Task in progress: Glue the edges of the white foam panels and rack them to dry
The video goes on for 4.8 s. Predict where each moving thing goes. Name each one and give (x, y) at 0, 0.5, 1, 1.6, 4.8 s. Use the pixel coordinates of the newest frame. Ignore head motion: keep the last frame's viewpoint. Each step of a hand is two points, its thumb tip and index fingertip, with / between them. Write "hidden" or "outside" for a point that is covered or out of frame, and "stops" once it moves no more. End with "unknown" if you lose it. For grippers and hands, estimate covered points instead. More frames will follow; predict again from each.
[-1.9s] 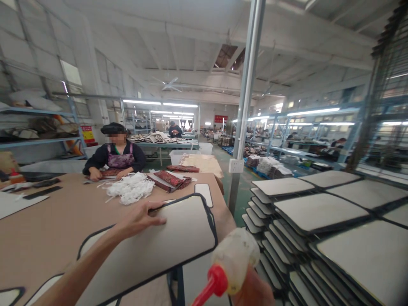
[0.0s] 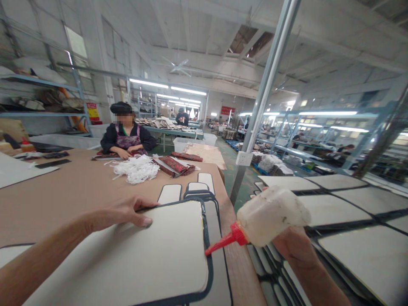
glue bottle with red nozzle: (269, 218) (271, 222) (270, 220) (269, 219) (224, 245)
white foam panel with dark edging: (133, 259) (130, 259) (134, 248) (157, 237) (147, 229)
left hand: (153, 222)/(166, 215) (152, 220)/(164, 214) (152, 214)/(163, 208) (159, 214)/(169, 209) (157, 185)/(161, 191)
right hand: (275, 222)/(269, 193) (274, 231)/(271, 204) unknown

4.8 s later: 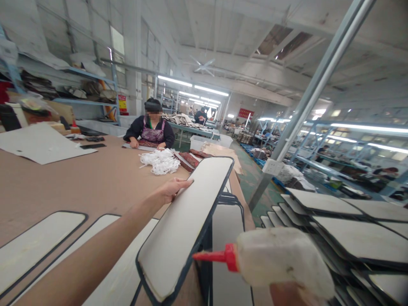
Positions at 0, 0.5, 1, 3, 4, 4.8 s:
glue bottle with red nozzle: (275, 258) (276, 254) (277, 249) (273, 229) hidden (277, 213)
white foam panel with dark edging: (186, 223) (187, 225) (189, 221) (191, 231) (212, 229) (219, 231)
left hand: (198, 182)/(196, 188) (199, 182)/(196, 188) (200, 182)/(195, 186) (206, 190)/(200, 192) (211, 209)/(208, 197) (219, 213)/(213, 201)

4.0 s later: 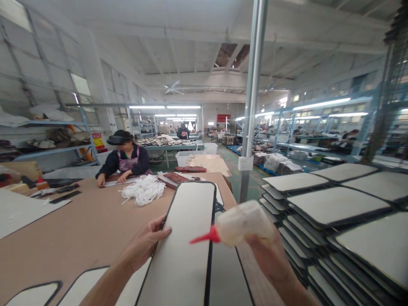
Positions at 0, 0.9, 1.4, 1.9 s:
glue bottle with red nozzle: hidden (237, 210) (226, 218) (214, 225)
white foam panel with dark edging: (184, 248) (189, 247) (181, 251) (168, 253)
left hand: (177, 228)/(179, 215) (182, 230)/(183, 218) (175, 229)/(177, 215) (165, 230)/(169, 217)

